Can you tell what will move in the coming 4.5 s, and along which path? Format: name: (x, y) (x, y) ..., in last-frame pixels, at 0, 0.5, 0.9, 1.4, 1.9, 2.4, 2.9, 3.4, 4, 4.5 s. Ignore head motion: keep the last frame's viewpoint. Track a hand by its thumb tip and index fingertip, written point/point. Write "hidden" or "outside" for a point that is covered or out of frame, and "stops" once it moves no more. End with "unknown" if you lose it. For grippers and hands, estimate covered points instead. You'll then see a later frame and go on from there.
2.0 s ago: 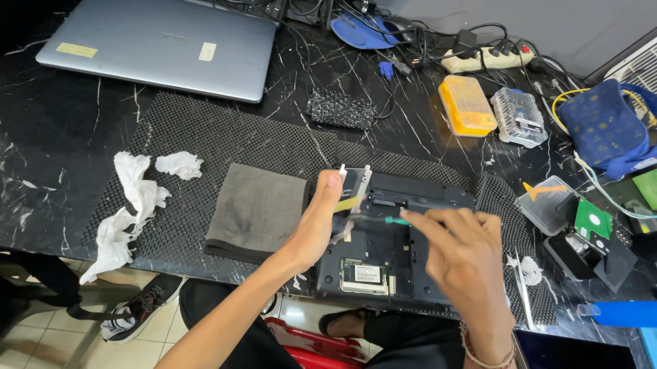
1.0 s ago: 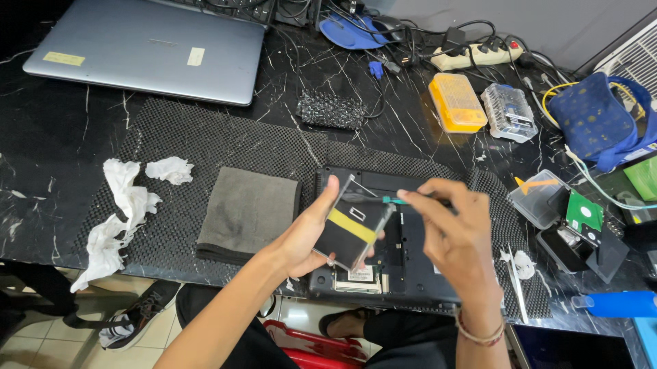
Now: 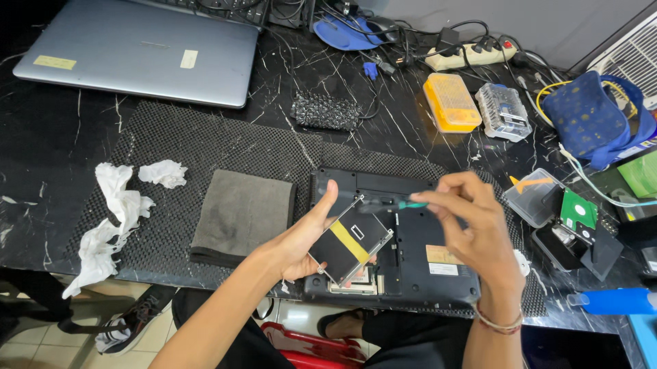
hard drive in metal caddy with yellow tape: (351, 241) (342, 226) (345, 226) (365, 224) (358, 224) (352, 216) (341, 212) stops
small brush with teal handle: (402, 204) (405, 200) (408, 211) (444, 203) (434, 213) (407, 228) (396, 247) (406, 244) (410, 240) (388, 255)
left hand: (336, 181)/(375, 238) (330, 176)/(369, 222) (341, 176)/(374, 217) (365, 202)/(372, 211) (375, 202)/(374, 204) (343, 173)/(375, 192) (300, 171)/(359, 186) (289, 174)/(349, 182) (285, 177)/(347, 183) (292, 185)/(338, 186)
right hand: (431, 206)/(413, 196) (430, 202)/(413, 197) (434, 216)/(418, 210) (468, 211)/(453, 201) (456, 223)/(442, 213) (428, 241)/(414, 225) (421, 261)/(413, 246) (436, 254)/(419, 242) (431, 248)/(419, 237) (414, 258)/(398, 249)

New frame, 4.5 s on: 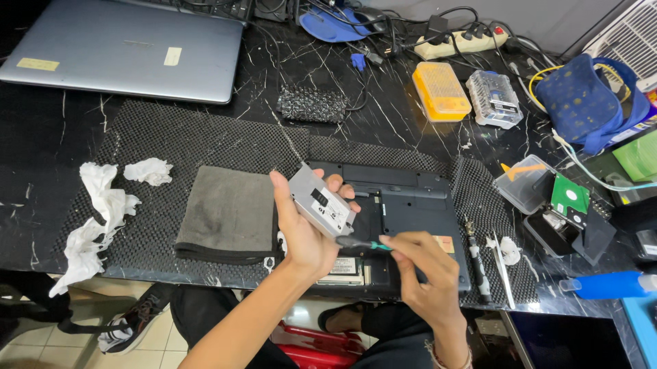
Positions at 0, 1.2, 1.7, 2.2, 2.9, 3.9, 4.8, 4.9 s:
hard drive in metal caddy with yellow tape: (320, 203) (347, 223) (344, 237) (329, 220) (323, 204) (352, 198) (478, 225) (484, 227)
small brush with teal handle: (374, 245) (398, 216) (406, 218) (393, 233) (404, 251) (414, 243) (518, 256) (519, 259)
left hand: (273, 177)/(321, 177) (373, 248)/(373, 216) (354, 233)/(370, 193) (331, 208)/(337, 187) (325, 191)/(341, 168) (355, 197)/(329, 157) (484, 221)/(472, 208) (491, 222)/(477, 210)
right hand: (400, 247)/(383, 239) (416, 227)/(408, 212) (421, 232)/(413, 217) (405, 245)/(398, 227) (419, 259)/(403, 246) (431, 255)/(418, 242) (520, 273)/(513, 264) (520, 274)/(515, 265)

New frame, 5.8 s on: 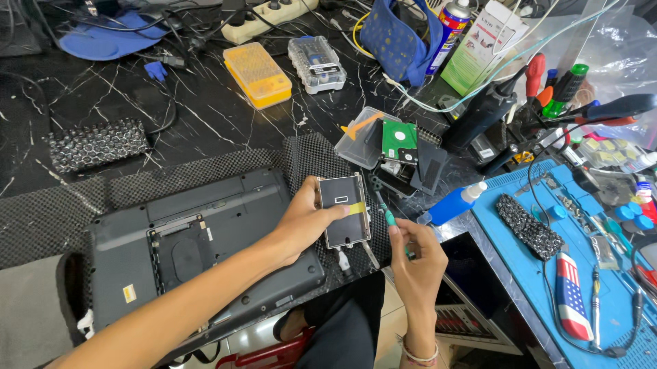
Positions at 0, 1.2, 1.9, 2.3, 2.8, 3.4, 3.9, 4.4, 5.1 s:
hard drive in metal caddy with yellow tape: (344, 211) (337, 203) (321, 217) (309, 218) (291, 231) (261, 253) (253, 255) (264, 264) (264, 264)
small brush with teal handle: (389, 216) (382, 198) stops
small crumpled white tissue: hidden (373, 206) (346, 214) (341, 221) (324, 228) (285, 237) (275, 243) (257, 244) (252, 263)
left hand: (345, 208)/(334, 196) (331, 203)/(352, 181) (335, 207)/(336, 216) (315, 226)/(327, 207) (306, 232)/(311, 223) (259, 257)/(265, 221) (268, 262)/(270, 234) (256, 252)/(244, 260) (251, 268)/(248, 275)
right hand: (393, 228)/(392, 223) (376, 213)/(380, 207) (359, 225)/(365, 216) (356, 227)/(357, 222) (339, 229)/(334, 222) (302, 235)/(290, 230) (290, 237)/(293, 231) (268, 246)/(270, 212) (255, 272)/(253, 267)

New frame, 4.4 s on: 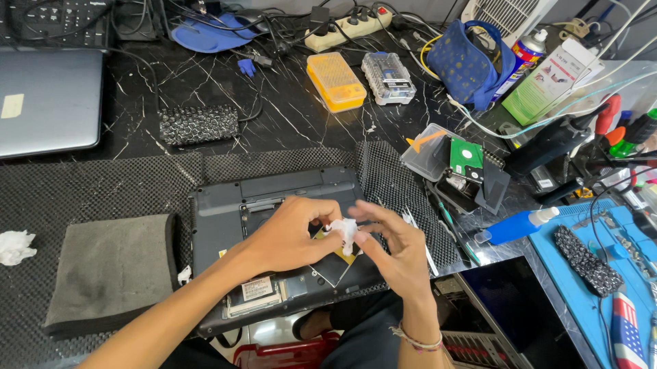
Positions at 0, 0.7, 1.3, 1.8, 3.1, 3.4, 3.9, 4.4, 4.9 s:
small crumpled white tissue: (344, 231) (335, 247) (327, 236) (332, 225) (355, 226) (353, 227) (365, 225) (406, 223) (407, 215)
silver metal tweezers: (420, 240) (420, 240) (420, 240) (420, 240) (420, 240) (420, 240) (420, 240) (420, 240) (439, 223)
left hand: (345, 237)/(333, 242) (334, 251)/(329, 258) (319, 234)/(319, 226) (321, 220)/(319, 208) (348, 234)/(353, 225) (348, 230)/(359, 220) (368, 234)/(369, 209) (410, 225)/(408, 216) (405, 219)/(405, 209)
right hand: (352, 234)/(357, 203) (338, 256)/(336, 251) (333, 234)/(330, 228) (337, 236)/(340, 231) (358, 230)/(365, 215) (354, 228)/(357, 215) (371, 224)/(366, 223) (423, 232)/(408, 228) (419, 242)/(422, 232)

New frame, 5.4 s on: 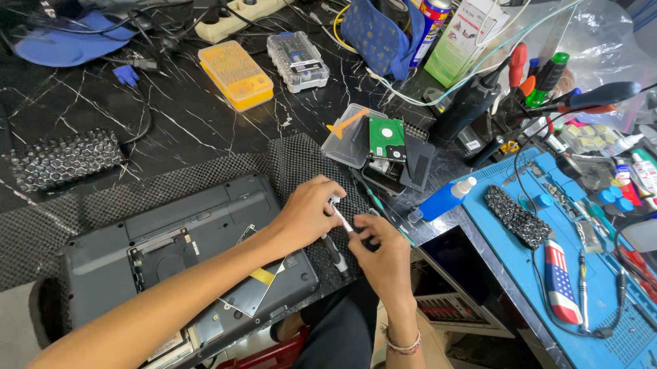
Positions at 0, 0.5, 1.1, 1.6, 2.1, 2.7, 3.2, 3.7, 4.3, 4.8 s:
small crumpled white tissue: (334, 201) (326, 200) (286, 207) (253, 223) (246, 236) (249, 234) (250, 235) (248, 236) (249, 241) (252, 240)
silver metal tweezers: (347, 225) (371, 221) (282, 271) (193, 307) (154, 316) (171, 311) (175, 314) (165, 320) stops
left hand: (339, 223)/(344, 197) (326, 204)/(334, 195) (288, 212)/(290, 202) (258, 231)/(254, 224) (241, 235)/(249, 233) (246, 234)/(255, 229) (252, 241)/(258, 235) (252, 239)/(257, 236) (250, 243)/(258, 244) (252, 243)/(259, 242)
right hand: (350, 238)/(353, 221) (379, 227)/(373, 214) (325, 245)/(322, 230) (293, 254)/(289, 238) (291, 257)/(284, 245) (293, 259)/(287, 245) (293, 259)/(287, 244) (298, 259)/(290, 247) stops

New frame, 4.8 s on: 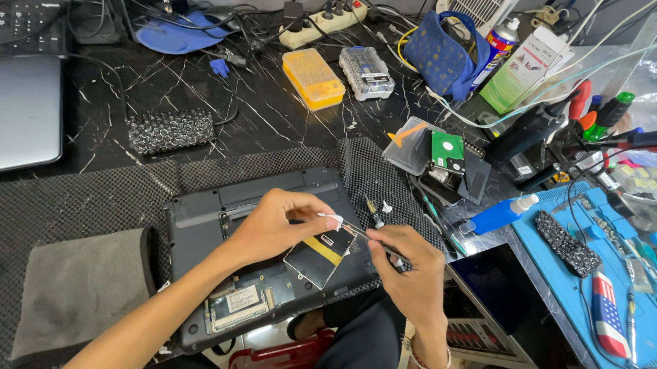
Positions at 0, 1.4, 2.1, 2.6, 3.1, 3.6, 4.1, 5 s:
left hand: (336, 222)/(339, 224) (333, 213)/(341, 203) (337, 218)/(339, 217) (337, 218)/(339, 219) (330, 212)/(331, 211) (329, 213)/(333, 211) (328, 217)/(335, 208) (333, 222)/(336, 219)

